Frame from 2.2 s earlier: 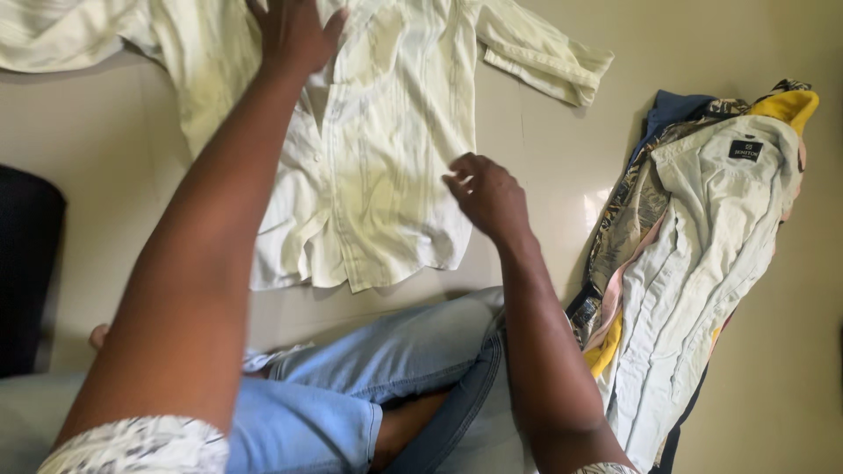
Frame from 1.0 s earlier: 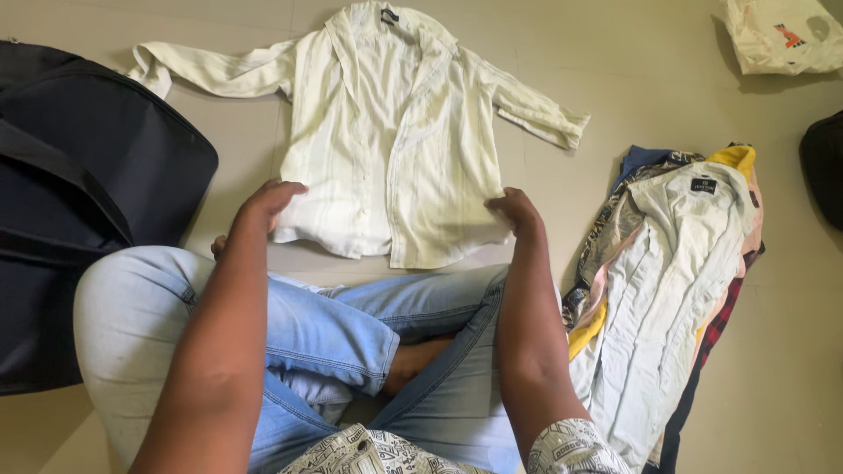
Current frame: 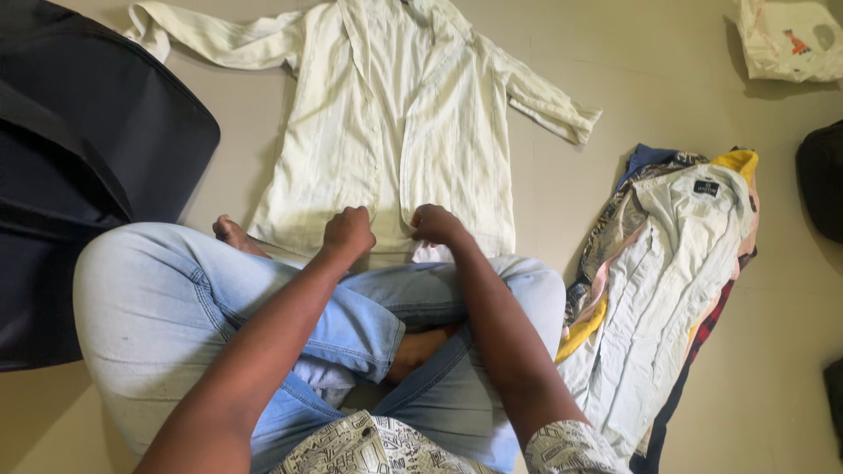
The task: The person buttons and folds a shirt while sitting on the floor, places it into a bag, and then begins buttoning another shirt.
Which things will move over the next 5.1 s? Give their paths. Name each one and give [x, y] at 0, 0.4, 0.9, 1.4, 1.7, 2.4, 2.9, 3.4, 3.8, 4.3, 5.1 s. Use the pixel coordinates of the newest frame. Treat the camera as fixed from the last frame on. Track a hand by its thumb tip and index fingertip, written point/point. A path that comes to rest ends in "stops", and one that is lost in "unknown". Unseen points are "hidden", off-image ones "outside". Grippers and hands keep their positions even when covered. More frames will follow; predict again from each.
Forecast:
left hand: [364, 231]/[362, 223] [380, 220]/[377, 215] [362, 243]/[349, 195] [371, 217]/[370, 213] [375, 218]/[374, 216] [384, 221]/[382, 218] stops
right hand: [416, 233]/[416, 229] [413, 215]/[408, 209] [425, 219]/[438, 220] [388, 210]/[389, 203] [384, 214]/[393, 212] [393, 218]/[390, 216] [389, 213]/[387, 214] [392, 216]/[392, 206] [392, 217]/[394, 204] [392, 214]/[399, 204] [395, 210]/[398, 203]

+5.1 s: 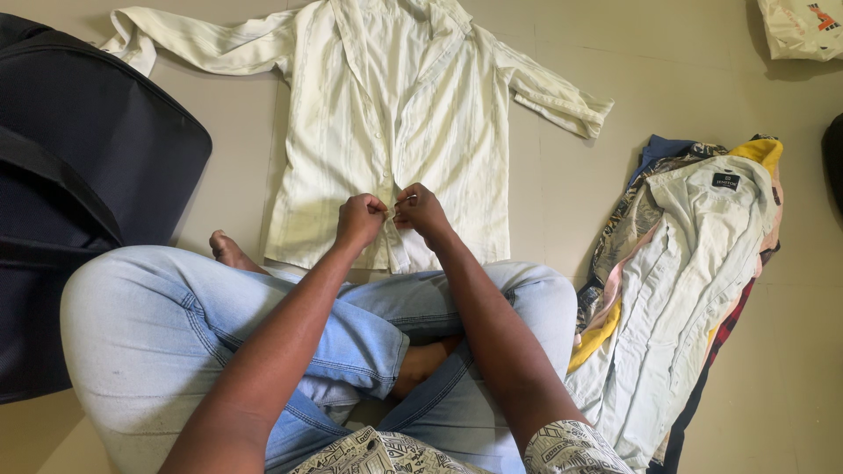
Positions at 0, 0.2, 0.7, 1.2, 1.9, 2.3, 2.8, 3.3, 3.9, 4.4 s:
left hand: [385, 213]/[384, 211] [386, 214]/[384, 211] [385, 210]/[384, 215] [379, 210]/[378, 211] [380, 220]/[367, 198] [390, 252]/[358, 193] [368, 197]/[372, 196] [375, 205]/[372, 201] [384, 201]/[383, 196] [382, 198]/[380, 194]
right hand: [397, 208]/[401, 200] [394, 210]/[399, 202] [390, 211]/[401, 203] [388, 216]/[393, 209] [408, 203]/[419, 184] [414, 220]/[436, 178] [390, 201]/[395, 193] [402, 201]/[398, 192] [397, 201]/[393, 196] [399, 197]/[406, 186]

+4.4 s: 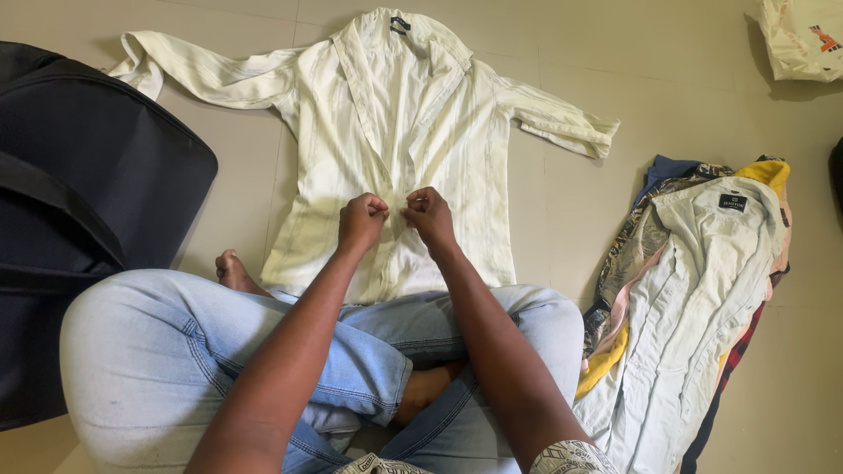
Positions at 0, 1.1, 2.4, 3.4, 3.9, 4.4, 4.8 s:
left hand: [385, 213]/[384, 209] [385, 214]/[388, 208] [381, 208]/[379, 209] [390, 230]/[357, 183] [397, 255]/[358, 195] [380, 211]/[380, 198] [387, 213]/[382, 201]
right hand: [403, 211]/[409, 200] [398, 212]/[406, 199] [389, 213]/[400, 205] [407, 233]/[438, 177] [411, 234]/[430, 184] [409, 204]/[413, 195] [395, 211]/[403, 209]

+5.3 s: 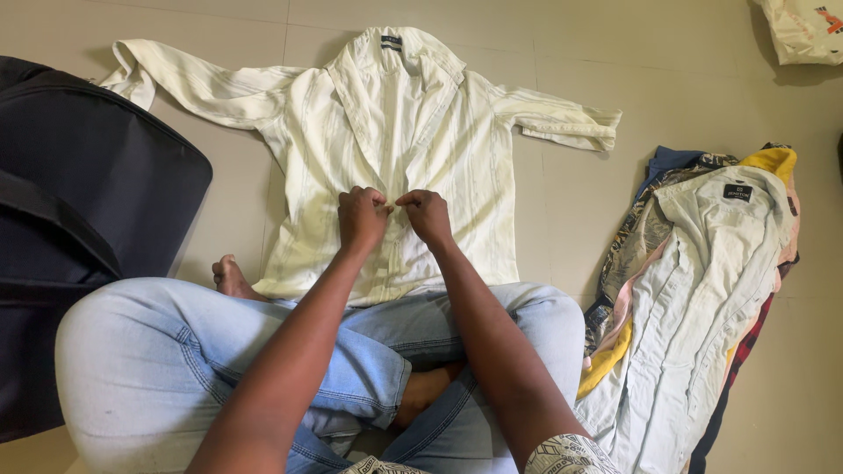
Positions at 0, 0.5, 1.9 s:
right hand: [411, 205]/[401, 200] [400, 195]/[398, 198] [403, 202]/[408, 184]

